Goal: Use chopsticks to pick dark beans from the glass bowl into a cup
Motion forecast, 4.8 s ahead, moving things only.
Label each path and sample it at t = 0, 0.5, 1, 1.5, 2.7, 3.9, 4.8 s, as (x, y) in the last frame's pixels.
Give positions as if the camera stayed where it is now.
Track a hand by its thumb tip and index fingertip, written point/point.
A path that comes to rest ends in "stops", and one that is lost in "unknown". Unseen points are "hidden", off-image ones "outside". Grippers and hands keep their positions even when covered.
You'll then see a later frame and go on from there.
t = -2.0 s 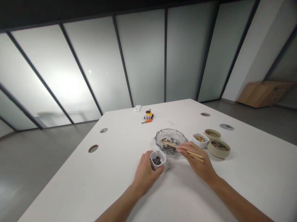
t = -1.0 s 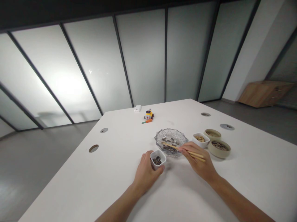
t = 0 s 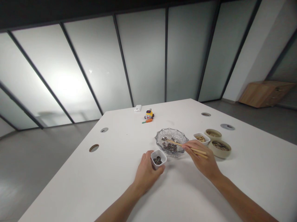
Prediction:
pair of wooden chopsticks: (186, 147) (187, 149) (189, 148) (186, 149) (191, 157) (182, 168) (182, 167)
small white square cup: (158, 159) (159, 159) (158, 159) (159, 159) (152, 154) (147, 150) (147, 151)
left hand: (161, 167)/(158, 156) (161, 167)/(158, 157) (161, 167)/(158, 157) (161, 166)/(159, 157) (155, 159)/(151, 152) (153, 153)/(145, 148) (153, 153)/(146, 149)
right hand: (183, 146)/(181, 148) (183, 147)/(181, 149) (185, 147)/(182, 148) (182, 148)/(179, 150) (188, 154)/(183, 156) (177, 167)/(174, 170) (177, 167)/(174, 171)

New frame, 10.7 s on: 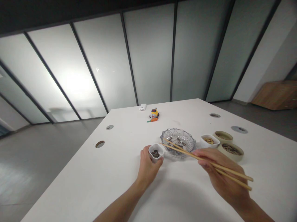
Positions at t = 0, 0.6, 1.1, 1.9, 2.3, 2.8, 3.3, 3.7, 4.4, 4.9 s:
pair of wooden chopsticks: (206, 162) (194, 133) (196, 135) (204, 150) (202, 148) (199, 150) stops
small white square cup: (156, 152) (161, 155) stops
left hand: (159, 159)/(155, 150) (163, 162)/(161, 154) (164, 161)/(161, 154) (165, 161)/(163, 155) stops
right hand: (199, 159)/(194, 155) (188, 126)/(189, 131) (188, 126)/(193, 135) (194, 147)/(192, 152) (194, 147)/(192, 148) (191, 148)/(189, 151) (194, 146)/(193, 151) (193, 147)/(192, 151) (192, 147)/(189, 152) (191, 147)/(189, 151)

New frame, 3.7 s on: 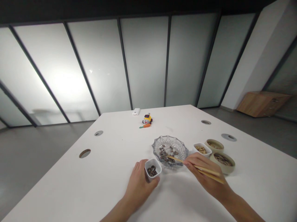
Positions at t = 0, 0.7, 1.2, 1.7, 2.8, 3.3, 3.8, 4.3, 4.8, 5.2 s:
pair of wooden chopsticks: (194, 166) (194, 167) (193, 167) (193, 167) (195, 167) (206, 167) (197, 166) stops
right hand: (186, 161)/(184, 167) (184, 162)/(182, 168) (184, 163)/(182, 167) (184, 164)/(182, 167) (185, 162)/(184, 167) (194, 159)/(191, 164) (187, 162)/(186, 167) (186, 162)/(184, 167) (187, 163)/(186, 166) (186, 164)/(184, 169)

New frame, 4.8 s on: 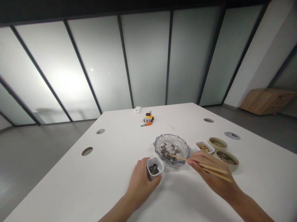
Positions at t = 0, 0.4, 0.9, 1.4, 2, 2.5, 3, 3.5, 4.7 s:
pair of wooden chopsticks: (200, 165) (199, 167) (198, 171) (201, 168) (208, 168) (210, 163) (197, 158) (195, 158) (202, 161)
right hand: (189, 161)/(188, 165) (188, 162)/(187, 167) (187, 166)/(185, 171) (190, 162)/(187, 166) (200, 159)/(194, 164) (198, 156)/(194, 159) (190, 154)/(190, 158) (188, 156)/(187, 157) (193, 155)/(191, 158)

